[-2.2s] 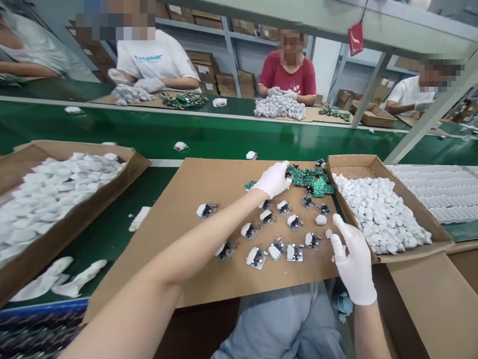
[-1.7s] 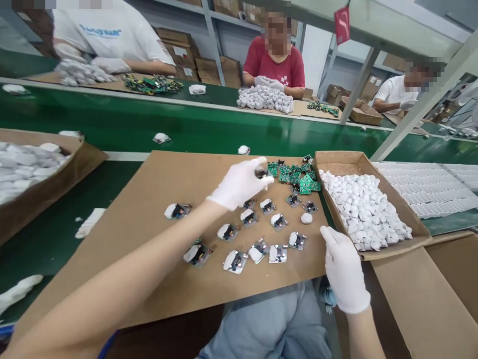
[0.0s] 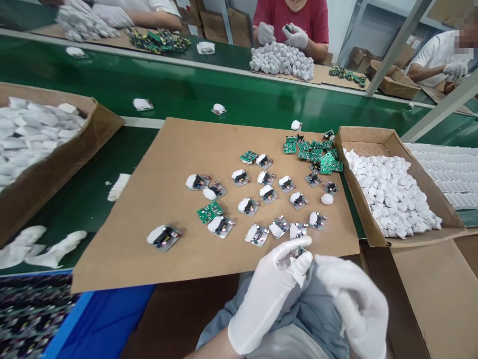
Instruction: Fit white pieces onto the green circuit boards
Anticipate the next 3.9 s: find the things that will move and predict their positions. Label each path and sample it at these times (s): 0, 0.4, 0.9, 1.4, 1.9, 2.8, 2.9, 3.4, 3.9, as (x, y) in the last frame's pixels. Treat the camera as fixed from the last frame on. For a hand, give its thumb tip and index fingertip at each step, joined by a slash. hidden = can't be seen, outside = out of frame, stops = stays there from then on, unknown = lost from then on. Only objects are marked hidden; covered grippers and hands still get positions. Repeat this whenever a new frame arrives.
green circuit board: (298, 256) (312, 275) (306, 261) (302, 262) (306, 265) (313, 277) (314, 279) (307, 274) (306, 273)
white putty piece: hidden hidden hidden hidden hidden (326, 284) (325, 285) (316, 276) (313, 276)
left hand: (315, 250)/(312, 242) (319, 289)/(319, 245) (302, 255)/(300, 246) (305, 262)/(297, 237) (300, 261)/(303, 245) (314, 288)/(313, 260) (315, 289)/(315, 262) (310, 283)/(305, 258) (315, 281)/(312, 258)
right hand: (330, 274)/(321, 265) (337, 290)/(326, 279) (322, 288)/(316, 274) (320, 275)/(315, 261) (320, 271)/(315, 258) (329, 286)/(321, 276) (325, 281)/(322, 276) (352, 331)/(321, 268) (354, 333)/(323, 269)

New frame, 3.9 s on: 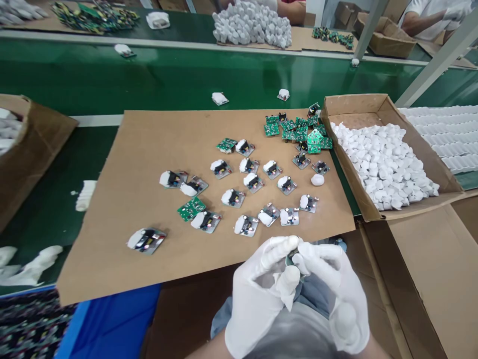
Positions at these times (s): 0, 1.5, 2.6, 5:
green circuit board: (292, 259) (306, 284) (311, 283) (291, 283)
white putty piece: (300, 262) (312, 280) (310, 281) (280, 286)
left hand: (302, 266)/(300, 243) (317, 281)/(309, 300) (306, 274)/(312, 291) (284, 290)/(309, 254)
right hand: (344, 315)/(310, 253) (311, 315)/(299, 256) unknown

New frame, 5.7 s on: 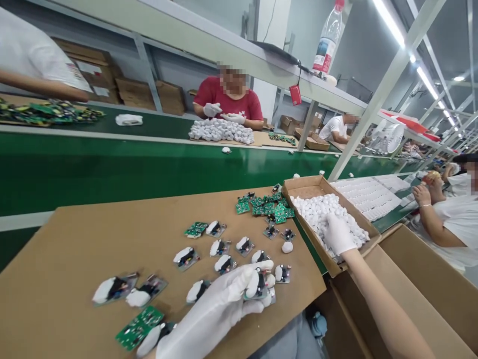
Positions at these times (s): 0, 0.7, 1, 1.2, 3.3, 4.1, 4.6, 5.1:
green circuit board: (261, 285) (246, 290) (244, 291) (245, 296) (254, 301) (247, 300) stops
white putty piece: (252, 285) (241, 291) (239, 293) (237, 299) hidden hidden hidden hidden
white putty piece: (323, 221) hidden hidden hidden (254, 301) (250, 297) (253, 288) (254, 291)
left hand: (259, 275)/(267, 276) (241, 276)/(264, 272) (236, 282)/(261, 275) (241, 289)/(259, 288) (259, 293)/(259, 307) (255, 285)/(245, 305) (250, 269)/(247, 301) (243, 280)/(249, 304)
right hand: (320, 222)/(324, 222) (256, 301)/(252, 280) (256, 300)/(247, 285) (255, 305)/(240, 292) unknown

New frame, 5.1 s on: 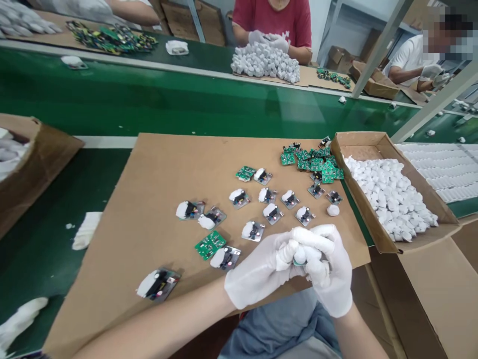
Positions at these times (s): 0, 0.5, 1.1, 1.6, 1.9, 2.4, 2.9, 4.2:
green circuit board: (302, 260) (294, 256) (289, 266) (295, 260) (296, 260) (294, 262) (297, 262) (292, 264)
white putty piece: (310, 255) (301, 252) (297, 263) (299, 256) (302, 259) (300, 264) (302, 262) (299, 258)
left hand: (300, 243)/(302, 264) (295, 239)/(286, 266) (294, 245)/(294, 263) (292, 245)/(306, 245) (307, 264)/(310, 233) (309, 268)/(313, 250) (292, 256)/(307, 254) (294, 252)/(294, 256)
right hand: (308, 263)/(297, 232) (301, 273)/(296, 226) (297, 289)/(286, 235) (299, 283)/(329, 217) (303, 292)/(315, 237) (306, 277)/(311, 241) (304, 298)/(311, 234) (293, 261)/(292, 247)

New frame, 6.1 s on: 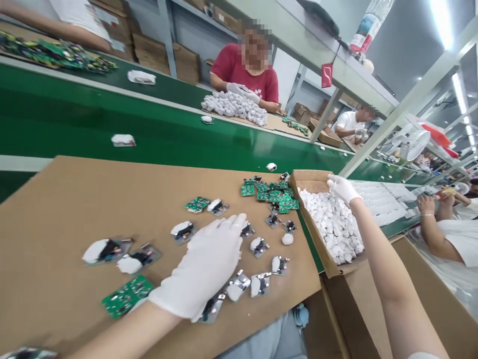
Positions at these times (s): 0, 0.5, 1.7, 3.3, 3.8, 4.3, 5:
green circuit board with white piece: (246, 229) (253, 228) (252, 238) (256, 264) (254, 267) (257, 262) (242, 271)
white putty piece: hidden hidden (264, 244) hidden (262, 269) (264, 260) (252, 266)
left hand: (233, 239)/(244, 218) (250, 235)/(256, 225) (248, 241)/(259, 229) (261, 264)/(254, 274) (259, 266)/(251, 279) unknown

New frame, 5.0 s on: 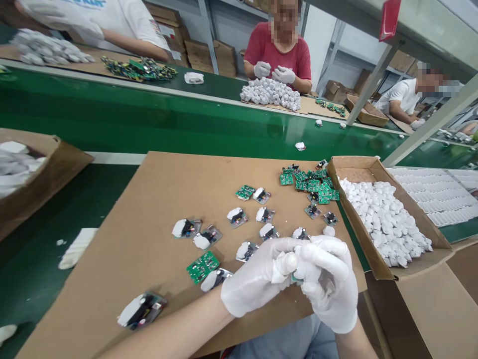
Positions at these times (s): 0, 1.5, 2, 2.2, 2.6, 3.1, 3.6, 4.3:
white putty piece: (305, 264) (312, 269) (307, 277) (308, 280) (309, 276) (309, 263) (307, 265) (305, 267)
left hand: (304, 262)/(301, 282) (299, 263)/(315, 268) (312, 279)/(312, 257) (309, 285)/(310, 265) (306, 273)/(309, 268) (301, 261)/(309, 263) unknown
right hand: (307, 287)/(305, 247) (303, 297)/(301, 243) (306, 300)/(311, 261) (310, 311)/(316, 268) (308, 305)/(305, 260) (309, 306)/(309, 239) (321, 283)/(310, 233) (297, 299)/(298, 230)

